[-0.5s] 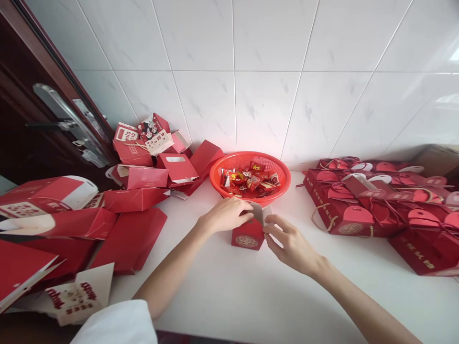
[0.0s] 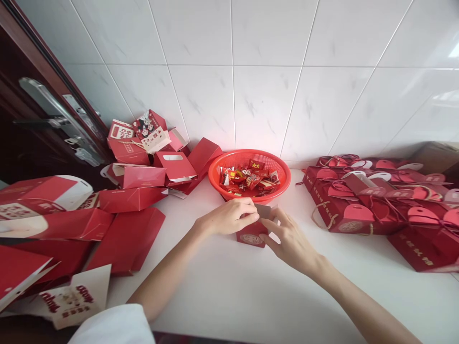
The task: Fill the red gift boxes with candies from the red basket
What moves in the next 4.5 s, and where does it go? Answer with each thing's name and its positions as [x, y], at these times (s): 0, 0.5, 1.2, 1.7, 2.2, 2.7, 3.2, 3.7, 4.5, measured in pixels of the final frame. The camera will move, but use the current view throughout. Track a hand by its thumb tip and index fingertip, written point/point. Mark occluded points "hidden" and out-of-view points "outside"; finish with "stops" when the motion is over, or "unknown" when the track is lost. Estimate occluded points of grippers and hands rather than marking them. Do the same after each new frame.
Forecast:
small red gift box with white interior: [253, 227] [254, 236] [245, 241] [245, 232] stops
red wrapped candies: hidden hidden hidden hidden hidden hidden [254, 175] [256, 168] [269, 164]
left hand: [257, 215]/[253, 227] [261, 222]/[251, 231] [229, 237]/[243, 221] [235, 235]/[238, 215] [240, 197]/[242, 196] [242, 189]/[243, 186] [243, 188]/[242, 189] [256, 172]/[257, 170] [235, 203]/[239, 197]
right hand: [264, 232]/[259, 229] [268, 250]/[267, 258] [261, 268]/[258, 236] [262, 244]/[257, 221] [270, 208]/[264, 197] [257, 166]/[257, 170] [257, 170]/[255, 173] [255, 169]/[259, 170] [265, 161]/[272, 169]

